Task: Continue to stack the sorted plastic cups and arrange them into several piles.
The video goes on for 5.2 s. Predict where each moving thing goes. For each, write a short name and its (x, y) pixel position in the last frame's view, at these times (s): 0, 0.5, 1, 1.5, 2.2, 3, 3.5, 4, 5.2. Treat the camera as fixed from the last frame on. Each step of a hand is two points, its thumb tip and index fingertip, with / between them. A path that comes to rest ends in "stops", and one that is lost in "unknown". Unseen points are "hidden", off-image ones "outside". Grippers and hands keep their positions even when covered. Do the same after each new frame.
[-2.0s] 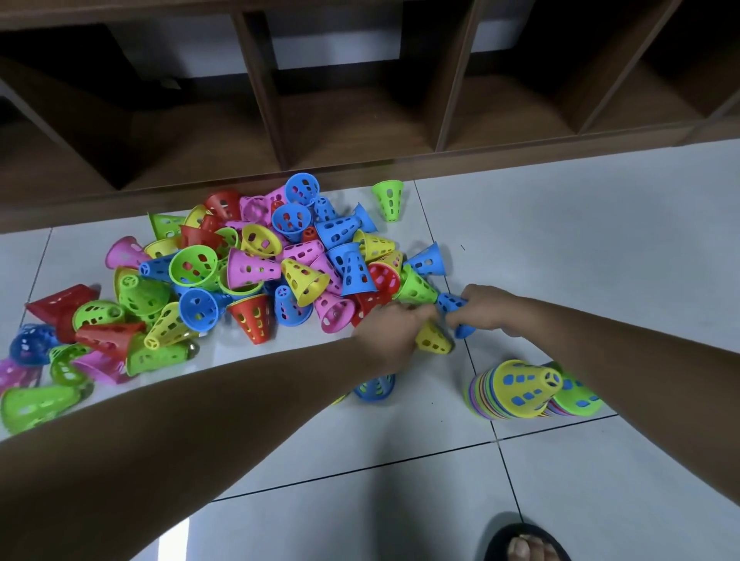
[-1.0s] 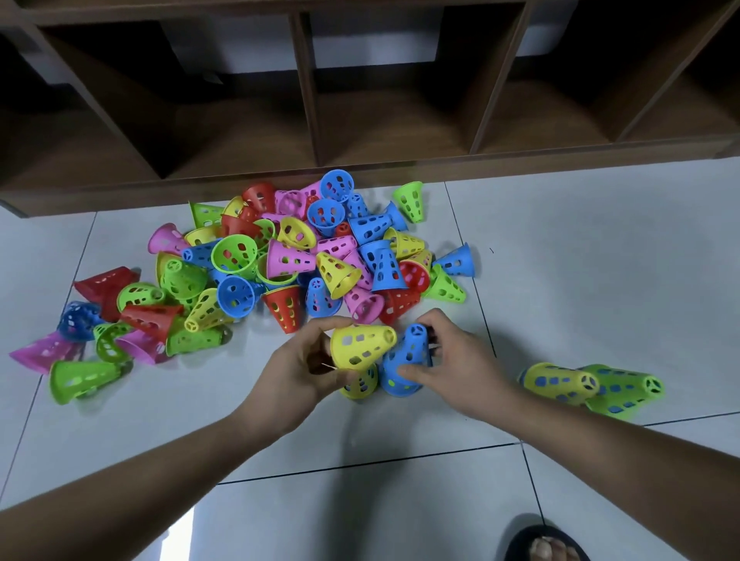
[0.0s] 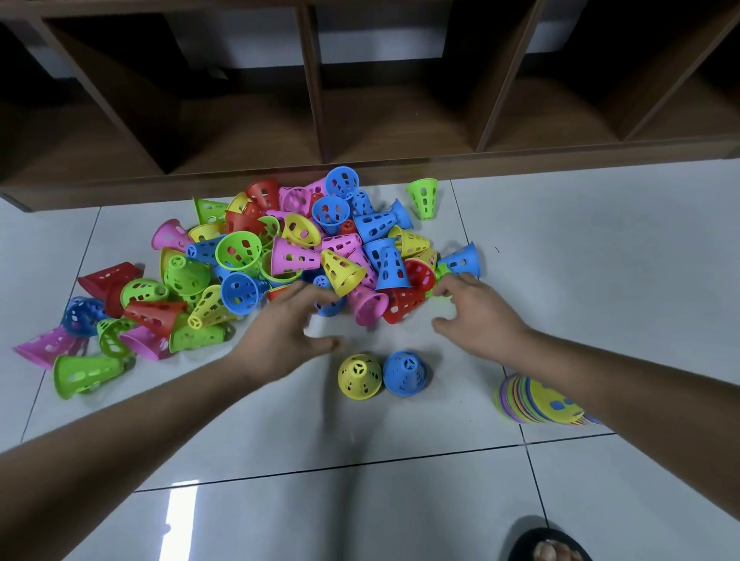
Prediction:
pink perforated plastic cup: (294, 257) (307, 259) (299, 266) (315, 309) (360, 380) (360, 378) (360, 378) (360, 378) hidden
green perforated plastic cup: (441, 278) (443, 297) (438, 300) (416, 324) (406, 367) (405, 373) (405, 373) (405, 373) hidden
yellow perforated plastic cup: (342, 272) (342, 272) (342, 272) (342, 272) (342, 272) (349, 279) (349, 291) (348, 310) (358, 378)
blue perforated plastic cup: (391, 268) (391, 268) (391, 268) (391, 268) (391, 268) (391, 268) (387, 270) (378, 287) (403, 373)
left hand: (343, 343)/(336, 302) (293, 279)/(300, 236) (291, 278)/(293, 238) (332, 332)/(324, 290) (370, 398)/(374, 368) (344, 301)/(350, 267) (327, 310)/(342, 274) (351, 333)/(342, 295) (369, 377)/(364, 347)
right hand: (436, 322)/(436, 295) (461, 312)/(446, 289) (464, 308)/(455, 300) (436, 306)/(434, 330) (430, 356)/(434, 369) (410, 292)/(419, 279) (373, 279)/(403, 273) (373, 304)/(389, 280) (417, 355)/(420, 348)

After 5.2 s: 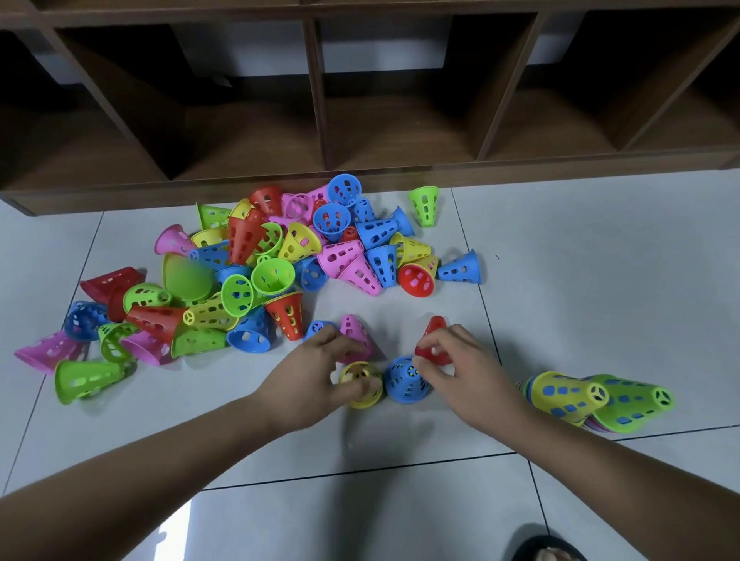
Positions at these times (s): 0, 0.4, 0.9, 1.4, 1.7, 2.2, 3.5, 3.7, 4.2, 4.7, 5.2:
pink perforated plastic cup: (356, 337) (355, 341) (345, 353) (340, 351) (341, 359) (340, 358) (355, 377) stops
red perforated plastic cup: (434, 340) (436, 341) (440, 384) (436, 347) (423, 348) (404, 370) (404, 370) (404, 370) (404, 370) (404, 370) hidden
blue perforated plastic cup: (317, 331) (317, 331) (317, 331) (317, 331) (317, 331) (317, 331) (299, 351) (297, 353) (296, 369) (326, 341) (354, 356)
blue perforated plastic cup: (461, 268) (461, 268) (461, 268) (461, 268) (461, 268) (461, 268) (448, 278) (452, 286) (457, 309) (432, 304) (406, 358)
left hand: (372, 383)/(366, 353) (347, 358)/(359, 330) (347, 360)/(336, 351) (344, 358)/(332, 368) (343, 351)/(326, 348) (354, 381)/(343, 339) (346, 366)/(336, 338) (314, 363)/(315, 335) (301, 385)/(300, 356) (335, 349)/(324, 316) (362, 366)/(350, 337)
right hand: (419, 362)/(422, 354) (434, 367)/(429, 351) (442, 405)/(441, 362) (421, 365)/(431, 333) (404, 362)/(421, 328) (415, 368)/(423, 334) (473, 302)/(458, 272) (476, 303)/(468, 278) (477, 312)/(466, 287) (422, 314)/(434, 299) (405, 368)/(407, 341)

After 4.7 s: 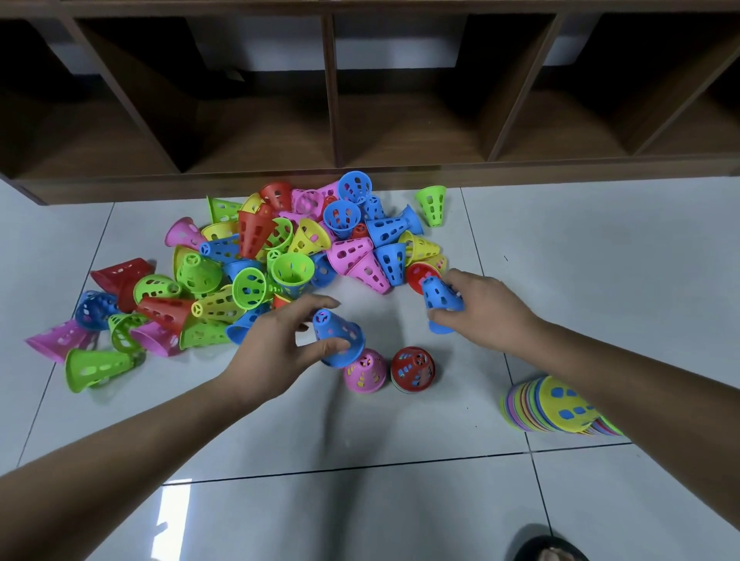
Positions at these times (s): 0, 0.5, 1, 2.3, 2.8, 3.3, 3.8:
blue perforated plastic cup: (338, 337) (364, 352) (352, 331) (363, 373) stops
blue perforated plastic cup: (441, 303) (415, 356) (413, 369) stops
yellow cup with red cup nested inside: (425, 272) (425, 272) (425, 272) (419, 316) (411, 327) (416, 312) (423, 321)
pink perforated plastic cup: (370, 273) (370, 273) (370, 273) (380, 282) (373, 285) (366, 289) (357, 293)
left hand: (345, 345)/(334, 311) (372, 362)/(361, 333) (358, 334)/(347, 311) (358, 292)/(385, 264) (332, 306)/(350, 299) (318, 301)/(336, 293) (366, 302)/(366, 280)
right hand: (431, 312)/(444, 298) (415, 366)/(417, 339) (414, 328)/(420, 323) (419, 294)/(432, 303) (391, 323)/(424, 320) (411, 312)/(417, 320) (414, 332)/(432, 321)

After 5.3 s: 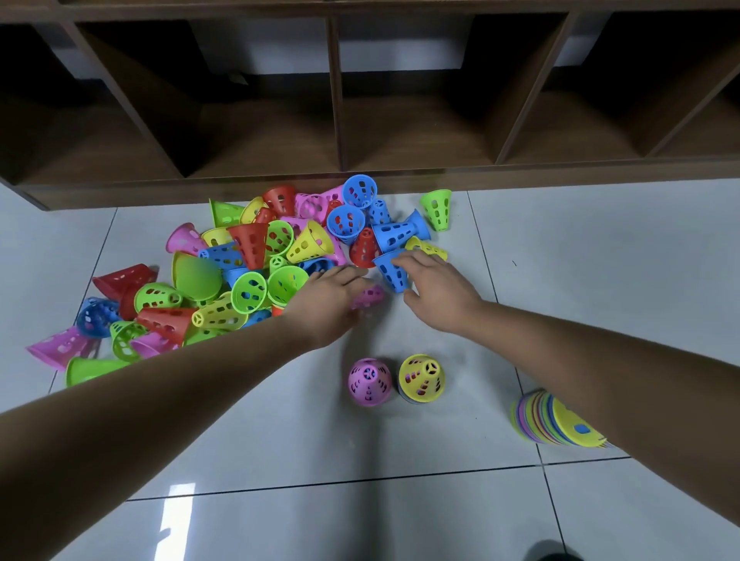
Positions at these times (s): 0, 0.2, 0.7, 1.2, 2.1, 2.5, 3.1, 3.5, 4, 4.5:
pink perforated plastic cup: (369, 296) (361, 303) (353, 324) (350, 334) (367, 381) (368, 384) (368, 384) (368, 384) (368, 384) hidden
blue perforated plastic cup: (392, 271) (390, 272) (399, 303) (428, 326) (422, 369) (419, 380) stops
yellow perforated plastic cup: (428, 250) (428, 250) (428, 250) (428, 250) (428, 250) (428, 250) (434, 288) (442, 321) (448, 323) (434, 360)
green perforated plastic cup: (287, 285) (287, 285) (287, 285) (287, 285) (287, 285) (287, 285) (293, 280) (294, 279) (316, 283) (373, 372)
left hand: (362, 313)/(373, 280) (353, 320)/(358, 294) (343, 336)/(353, 306) (352, 342)/(352, 318) (365, 397)/(372, 362) (358, 344)/(354, 327) (318, 296)/(291, 253) (313, 301)/(292, 253) (319, 308)/(302, 245) (379, 401)/(366, 352)
right hand: (410, 291)/(398, 261) (404, 287)/(388, 250) (411, 305)/(407, 272) (441, 340)/(428, 306) (421, 372)/(436, 359) (422, 344)/(431, 316) (447, 307)/(441, 274) (435, 307)/(453, 295) (437, 315)/(455, 283) (430, 359)/(434, 322)

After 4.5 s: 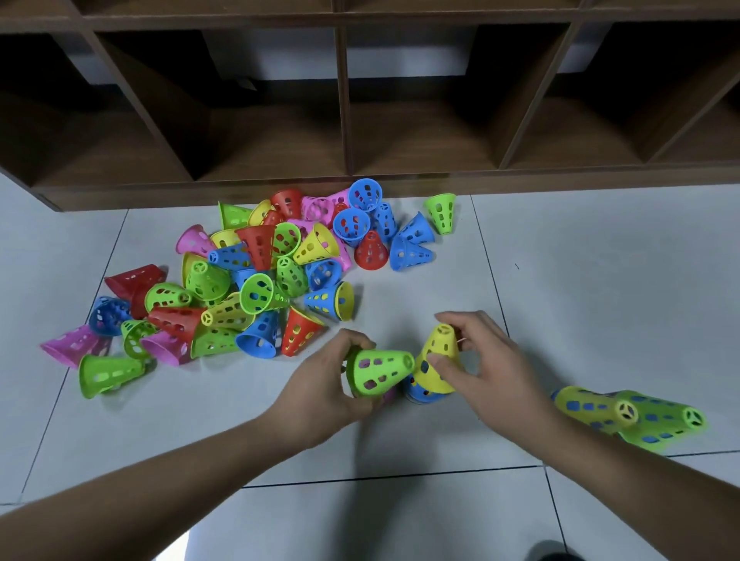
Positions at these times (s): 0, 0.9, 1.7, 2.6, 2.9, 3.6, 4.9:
yellow perforated plastic cup: (438, 360) (425, 377) (425, 377) (425, 377) (425, 377) hidden hidden
red perforated plastic cup: (301, 331) (295, 322) (310, 314) (310, 311) (348, 334) (372, 383) (372, 383)
blue perforated plastic cup: (409, 254) (409, 254) (401, 292) (414, 310) (443, 317) (425, 377) (425, 377)
blue perforated plastic cup: (327, 301) (327, 301) (327, 301) (327, 301) (327, 301) (327, 301) (387, 304)
left hand: (383, 399)/(371, 352) (313, 337)/(302, 302) (313, 356)/(317, 312) (313, 321)/(306, 291) (350, 343)/(343, 309) (376, 374)/(367, 339) (321, 326)/(322, 304)
right hand: (434, 358)/(438, 322) (425, 290)/(422, 265) (414, 306)/(391, 263) (411, 329)/(426, 306) (446, 334)/(455, 316) (419, 351)/(430, 338) (398, 318)/(399, 293)

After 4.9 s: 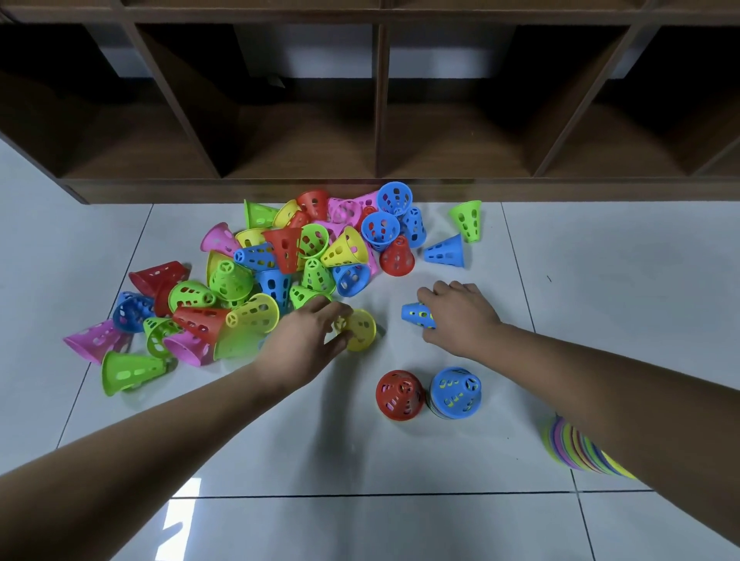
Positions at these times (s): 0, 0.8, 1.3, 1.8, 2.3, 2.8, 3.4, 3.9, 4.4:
yellow perforated plastic cup: (355, 330) (414, 360) (404, 397) (404, 397) (404, 397) (404, 397) hidden hidden hidden
blue perforated plastic cup: (417, 315) (470, 369) (457, 394) (457, 394) (457, 394) (457, 394) hidden hidden hidden
yellow perforated plastic cup: (396, 306) (396, 306) (396, 306) (451, 350) (463, 347) (481, 352) (458, 392) stops
blue perforated plastic cup: (286, 342) (286, 342) (286, 342) (287, 340) (295, 354) (377, 341) (404, 394) stops
green perforated plastic cup: (304, 297) (304, 297) (304, 297) (304, 297) (304, 297) (304, 297) (304, 297) (325, 307) (328, 332)
left hand: (349, 334)/(350, 311) (406, 368)/(416, 340) (394, 384)/(390, 357) (292, 338)/(288, 322) (298, 370)/(290, 336) (393, 361)/(382, 319) (426, 407)/(415, 352) (324, 327)/(321, 288) (334, 342)/(324, 325)
right hand: (426, 328)/(428, 302) (462, 372)/(476, 345) (469, 360)/(472, 354) (461, 354)/(452, 333) (468, 347)/(469, 329) (505, 349)/(501, 323) (473, 356)/(467, 338) (458, 280)/(450, 255) (449, 284)/(451, 250)

